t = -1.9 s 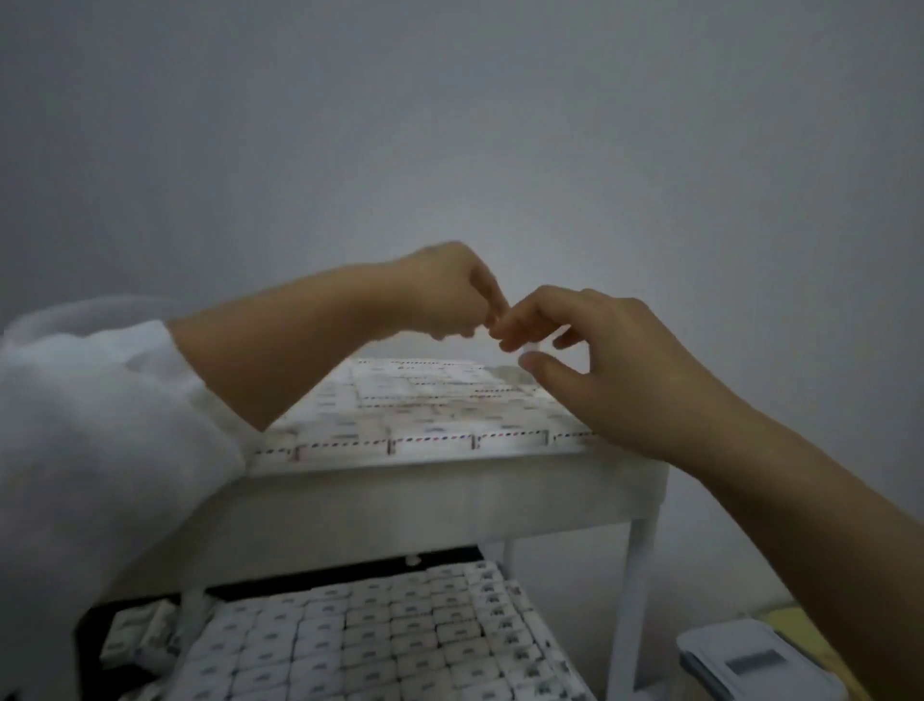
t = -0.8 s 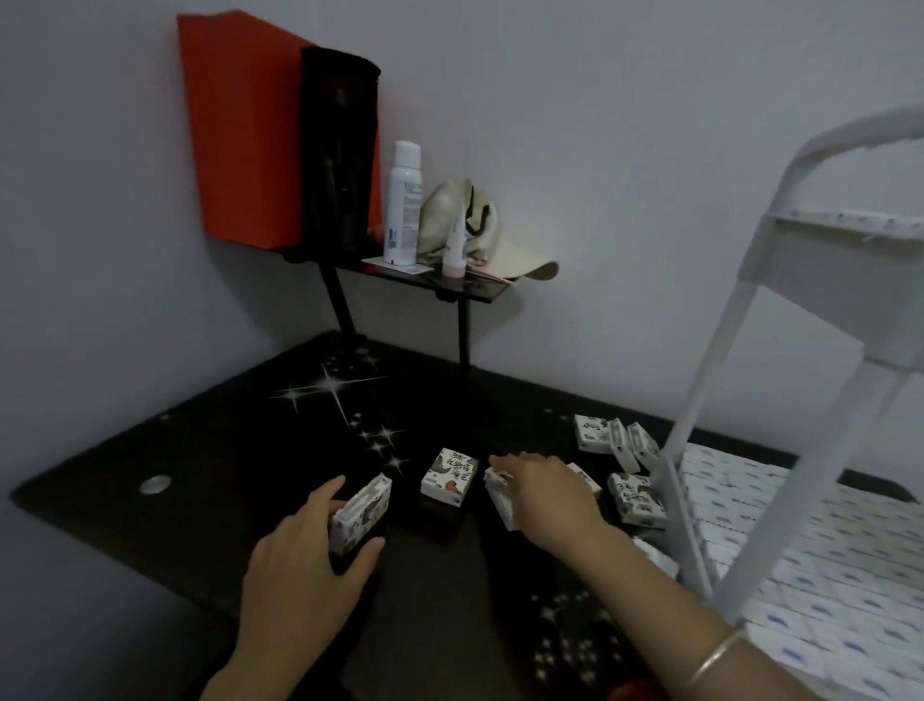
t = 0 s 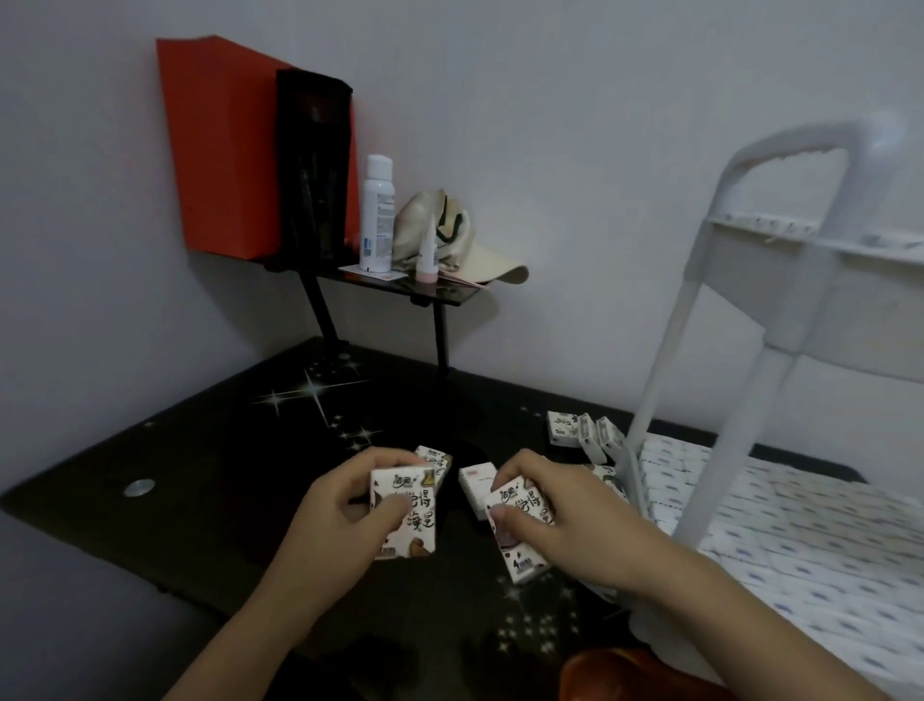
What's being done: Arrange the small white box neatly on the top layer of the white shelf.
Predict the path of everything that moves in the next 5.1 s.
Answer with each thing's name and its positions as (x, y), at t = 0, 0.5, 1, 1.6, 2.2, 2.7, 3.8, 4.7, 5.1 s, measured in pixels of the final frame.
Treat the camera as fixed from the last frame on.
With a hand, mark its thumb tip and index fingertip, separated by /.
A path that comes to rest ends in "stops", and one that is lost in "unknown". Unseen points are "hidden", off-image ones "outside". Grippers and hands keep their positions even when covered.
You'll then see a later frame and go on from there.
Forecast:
small white illustrated tissue pack: (403, 512) outside outside outside outside outside hidden hidden hidden
small white illustrated tissue pack: (521, 529) outside outside outside outside hidden hidden hidden hidden
small white illustrated tissue pack: (609, 480) (609, 480) (609, 480) (609, 480) (609, 480) (609, 480) (609, 480) (560, 487) (571, 462)
left hand: (409, 491)/(432, 463) outside outside outside outside outside (466, 463)/(467, 446) (425, 481)/(425, 427) (437, 471)/(429, 441)
right hand: (484, 505)/(486, 481) outside outside outside outside outside (521, 517)/(530, 459) (546, 492)/(570, 452) (539, 475)/(553, 403)

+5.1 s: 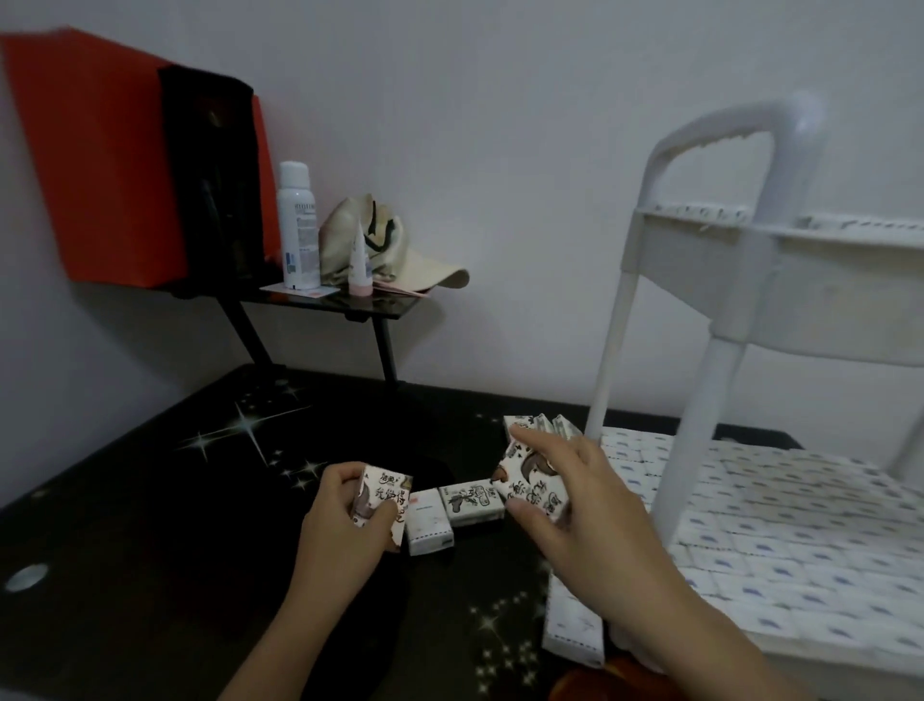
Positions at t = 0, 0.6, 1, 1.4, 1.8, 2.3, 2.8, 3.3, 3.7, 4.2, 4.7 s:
small white illustrated tissue pack: (381, 504) outside outside outside outside hidden hidden hidden hidden hidden hidden
small white illustrated tissue pack: (531, 478) outside outside outside outside outside hidden hidden hidden hidden hidden
small white tissue pack with purple drawing: (471, 502) (471, 502) (471, 502) (471, 502) (471, 502) (471, 502) (471, 502) (471, 502) (471, 502) (476, 501) (394, 522)
small white tissue pack with purple drawing: (567, 429) (567, 429) (567, 429) (567, 429) (567, 429) (567, 429) (567, 429) (567, 429) (567, 429) (552, 461) (531, 503)
small white tissue pack with floral drawing: (520, 425) (520, 425) (520, 425) (520, 425) (520, 425) (520, 425) (520, 425) (520, 425) (520, 425) (518, 420) (443, 493)
small white tissue pack with purple drawing: (544, 425) (544, 425) (544, 425) (544, 425) (544, 425) (544, 425) (544, 425) (544, 425) (544, 425) (525, 449) (498, 481)
left hand: (391, 502)/(378, 470) outside outside outside outside outside outside outside (464, 515)/(473, 495) (491, 508)/(479, 466) (412, 532)/(396, 490)
right hand: (499, 496)/(506, 416) outside outside outside outside outside outside outside (520, 532)/(503, 458) (508, 413)/(537, 395) (432, 496)/(457, 461)

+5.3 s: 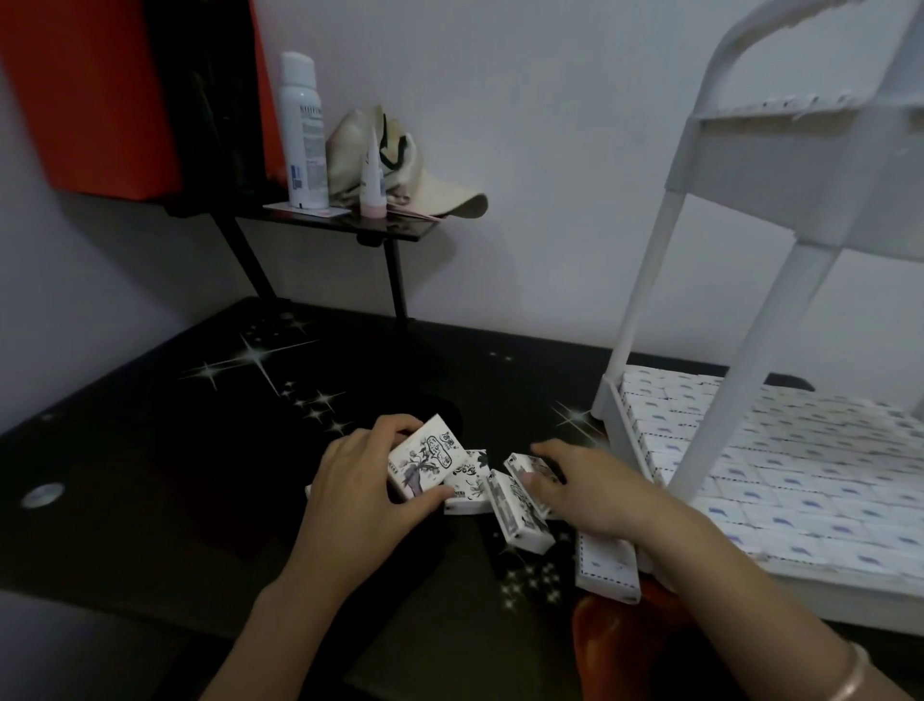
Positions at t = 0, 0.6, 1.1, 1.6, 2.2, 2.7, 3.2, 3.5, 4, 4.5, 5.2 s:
small white tissue pack with purple drawing: (427, 458) (455, 416) (850, 251) outside outside outside outside outside hidden hidden hidden
small white tissue pack with purple drawing: (531, 481) (533, 422) outside outside outside outside outside outside hidden hidden hidden
left hand: (456, 491)/(429, 425) (456, 423)/(479, 377) (861, 252)/(863, 171) outside outside outside outside outside outside (639, 469)/(665, 482) (468, 494)/(463, 426)
right hand: (518, 469)/(528, 434) (492, 449)/(503, 368) outside outside outside outside outside outside outside (770, 544)/(744, 552) (501, 544)/(499, 450)

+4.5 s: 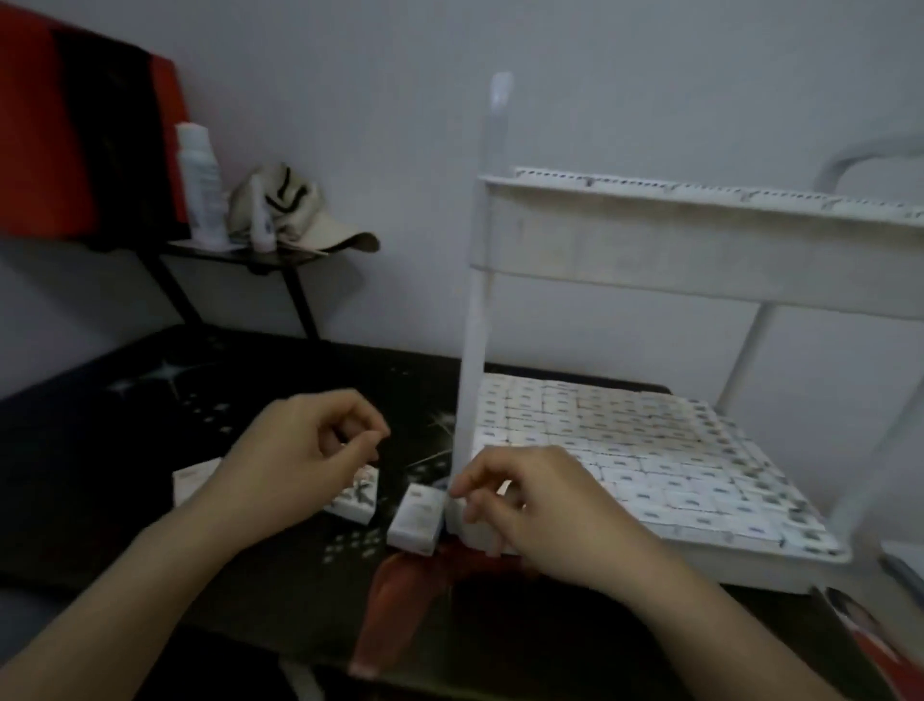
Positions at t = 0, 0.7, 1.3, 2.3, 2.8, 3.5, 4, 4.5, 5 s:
small white tissue pack with floral drawing: hidden (309, 470) (400, 295) (709, 164) (697, 189) (707, 175) (683, 176) (682, 188) (687, 185)
small white tissue pack with purple drawing: (355, 494) (349, 497) (522, 412) (803, 109) (769, 175) (783, 173) (775, 175) (781, 181) (779, 184)
left hand: (380, 432)/(391, 439) (320, 481)/(329, 427) (428, 280)/(498, 216) (760, 163)/(732, 177) (760, 189)/(743, 203) (756, 182)/(744, 181) (731, 179)/(719, 185) (735, 186)/(740, 193) (737, 189)/(746, 185)
right hand: (470, 484)/(448, 489) (332, 517)/(343, 441) (490, 380)/(500, 377) (801, 96)/(817, 63) (766, 172)/(755, 147) (781, 168)/(774, 149) (775, 172)/(770, 154) (785, 175)/(769, 165) (782, 161)/(786, 145)

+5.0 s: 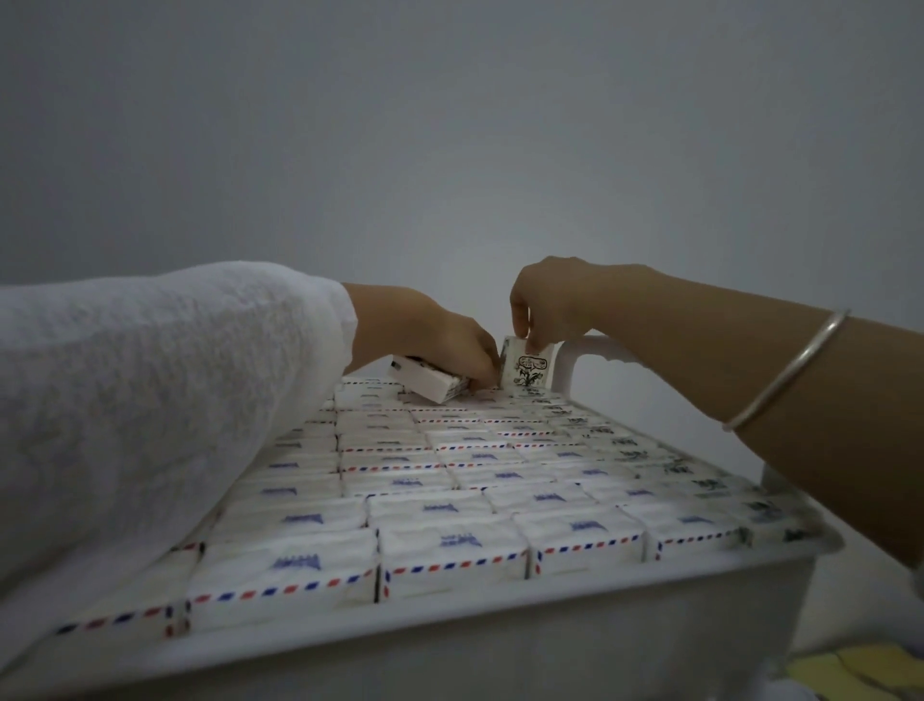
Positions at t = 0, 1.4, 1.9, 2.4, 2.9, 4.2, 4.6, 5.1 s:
small white tissue pack with floral drawing: (427, 377) (591, 342) (586, 382) (578, 388) hidden hidden hidden hidden
left hand: (485, 379)/(497, 368) (554, 295)/(555, 300) (542, 398)/(558, 402) (533, 406)/(557, 402) (498, 353)/(543, 378) unknown
right hand: (523, 346)/(525, 327) (582, 307)/(603, 317) (604, 326)/(611, 327) (611, 343)/(604, 358) (609, 370)/(580, 372) outside unknown

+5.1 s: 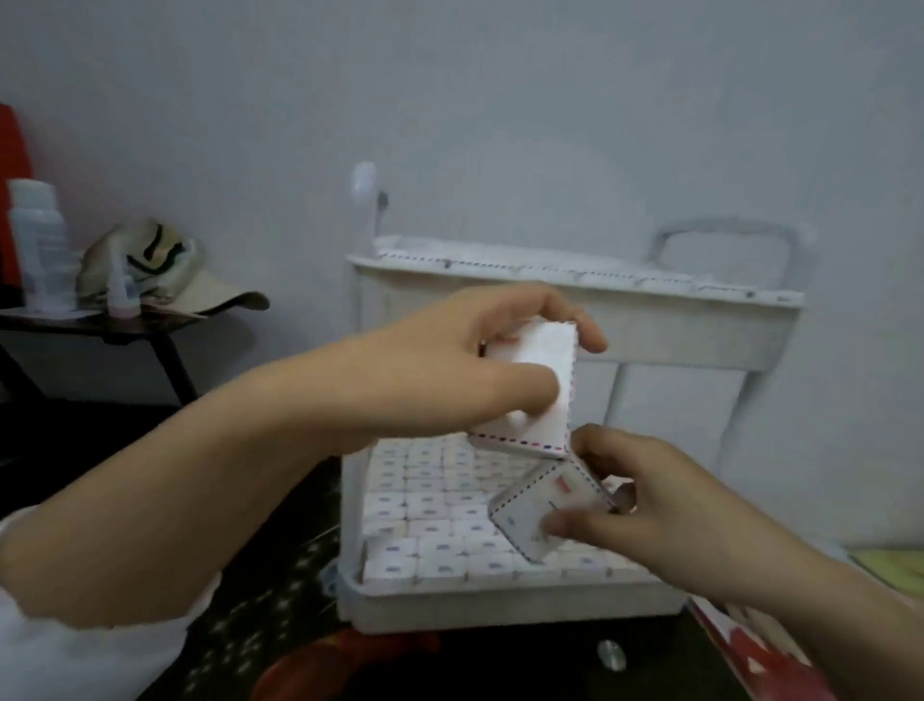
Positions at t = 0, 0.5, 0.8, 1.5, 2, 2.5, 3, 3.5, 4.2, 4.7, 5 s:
white tissue pack with striped border: (525, 387) (614, 233) (590, 249) (605, 257) (604, 260) (623, 239) (685, 183) (751, 228) (730, 262) (736, 283) hidden
white tissue pack with striped border: (550, 506) (793, 182) (716, 200) (701, 249) (696, 262) hidden hidden hidden hidden hidden hidden
left hand: (544, 404)/(612, 358) (693, 226)/(672, 209) (670, 246)/(648, 251) (680, 262)/(666, 277) (679, 263)/(665, 277) (644, 223)/(665, 176) (697, 183)/(671, 120) (720, 259)/(692, 277) (712, 261)/(684, 270) (662, 247)/(725, 279) (695, 214)/(746, 247)
right hand: (537, 519)/(552, 484) (790, 157)/(795, 135) (700, 178)/(695, 167) (704, 249)/(667, 220) (700, 268)/(680, 228) (699, 214)/(647, 206) (706, 195)/(681, 155) (746, 229)/(706, 217) (728, 276)/(695, 233) (756, 253)/(707, 269) (767, 241)/(705, 229)

